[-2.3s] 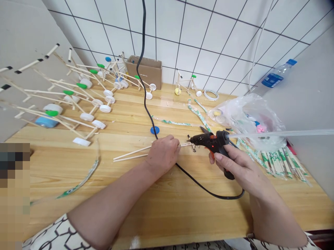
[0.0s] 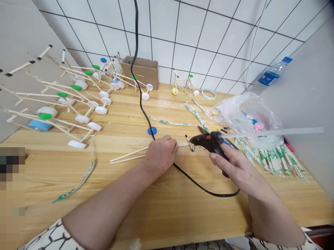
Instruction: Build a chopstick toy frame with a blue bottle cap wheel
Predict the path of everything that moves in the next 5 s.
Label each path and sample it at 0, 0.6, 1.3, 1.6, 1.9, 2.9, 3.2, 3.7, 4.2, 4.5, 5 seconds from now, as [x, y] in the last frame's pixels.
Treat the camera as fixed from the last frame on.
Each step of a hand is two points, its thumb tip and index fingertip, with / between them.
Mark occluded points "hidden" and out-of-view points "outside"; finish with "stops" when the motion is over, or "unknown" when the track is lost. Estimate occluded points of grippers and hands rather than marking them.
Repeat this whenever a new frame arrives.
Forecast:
black hot glue gun: [211, 142] [212, 142] [213, 143] [213, 143] [213, 143] [214, 143] [213, 143] [211, 143] [210, 143] [211, 143] [223, 134]
right hand: [210, 153]/[217, 161] [211, 154]/[214, 159] [213, 156]/[219, 164] [212, 156]/[216, 161] [212, 157]/[214, 161] [214, 156]/[216, 164] [214, 156]/[217, 164] [212, 155]/[214, 162] [211, 156]/[213, 163] [212, 156]/[214, 163] [226, 143]/[218, 150]

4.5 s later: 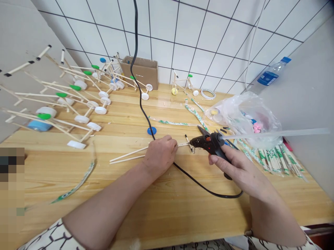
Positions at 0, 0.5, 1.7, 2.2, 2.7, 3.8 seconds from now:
black hot glue gun: [211, 143] [222, 134] [203, 87] [169, 97] [166, 101] [166, 101]
green and white chopstick wrapper: [169, 122] [169, 122] [169, 122] [169, 122] [169, 122] [211, 101]
green and white chopstick wrapper: [196, 115] [196, 115] [196, 115] [196, 115] [196, 115] [233, 75]
left hand: [176, 145]/[175, 150] [177, 144]/[177, 147] [157, 123]/[160, 121] [135, 116]/[141, 117] [134, 118]/[139, 119] [144, 120]/[147, 114]
right hand: [212, 156]/[214, 162] [225, 143]/[217, 150] [207, 92]/[204, 97] [171, 98]/[172, 98] [186, 99]/[191, 103] [229, 99]/[223, 97]

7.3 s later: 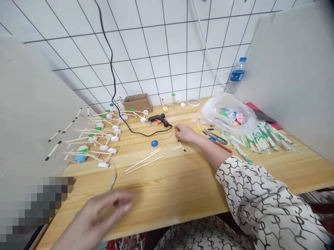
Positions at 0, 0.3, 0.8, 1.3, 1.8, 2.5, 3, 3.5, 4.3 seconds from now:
right hand: [176, 132]/[174, 131] [178, 131]/[175, 130] [177, 132]/[175, 129] [178, 133]/[174, 130] [185, 136]/[182, 134] [188, 141]/[187, 144] [189, 145]/[189, 149] [188, 152]/[189, 153] [187, 147]/[189, 150]

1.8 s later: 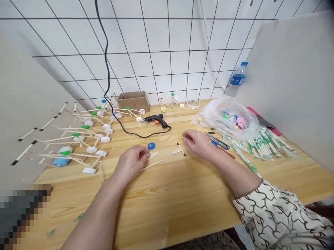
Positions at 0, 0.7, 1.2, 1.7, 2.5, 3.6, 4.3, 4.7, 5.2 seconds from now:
short wooden stick piece: [153, 154] [153, 154] [153, 154] [153, 154] [153, 154] [166, 156] [174, 171] [174, 170] [174, 167]
left hand: [149, 154]/[149, 155] [146, 155]/[148, 155] [147, 154]/[148, 155] [146, 153]/[148, 154] [149, 154]/[149, 156] [158, 155]/[158, 160] [166, 169]/[170, 173] [157, 163]/[160, 166] [142, 157]/[144, 161]
right hand: [186, 139]/[182, 137] [189, 145]/[187, 148] [190, 150]/[189, 153] [188, 157]/[189, 158] [188, 151]/[189, 154] [183, 152]/[182, 153] [178, 170]/[180, 174] [179, 171]/[181, 174] [178, 169]/[182, 172]

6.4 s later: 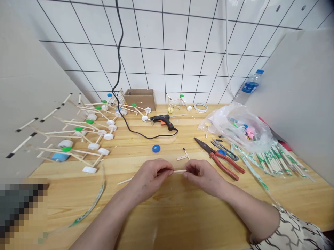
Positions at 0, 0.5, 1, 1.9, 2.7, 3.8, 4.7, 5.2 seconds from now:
long wooden chopstick: [176, 172] [178, 172] [182, 175] [182, 177] [182, 179] [181, 174] stops
short wooden stick piece: [181, 171] [182, 169] [185, 171] [185, 174] [185, 176] [184, 170] stops
left hand: [171, 171]/[174, 177] [175, 172]/[176, 180] [179, 175]/[176, 185] [178, 177]/[178, 185] [177, 179]/[177, 186] [179, 174]/[176, 183] [181, 175]/[179, 183] [180, 175]/[178, 185]
right hand: [184, 175]/[186, 178] [184, 170]/[190, 174] [186, 172]/[192, 175] [197, 160]/[196, 158] [194, 166]/[191, 163] [187, 171]/[191, 176] [186, 171]/[194, 178] [185, 173]/[192, 179]

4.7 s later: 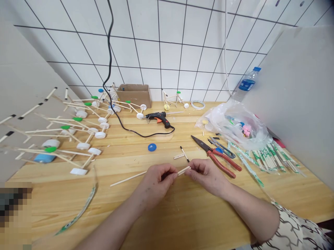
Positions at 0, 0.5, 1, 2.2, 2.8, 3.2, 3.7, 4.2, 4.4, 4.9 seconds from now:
long wooden chopstick: [180, 173] [180, 174] [148, 176] [193, 146] [190, 149] [196, 151] [201, 153] stops
left hand: [178, 175]/[176, 183] [177, 175]/[175, 185] [171, 184]/[176, 188] [187, 175]/[190, 176] [189, 177]/[190, 182] [189, 178]/[190, 183] [188, 174]/[190, 173] stops
right hand: [184, 171]/[192, 178] [183, 173]/[190, 179] [183, 183]/[184, 189] [189, 167]/[191, 168] [185, 170]/[184, 170] [186, 167]/[189, 173] [192, 161]/[190, 165] stops

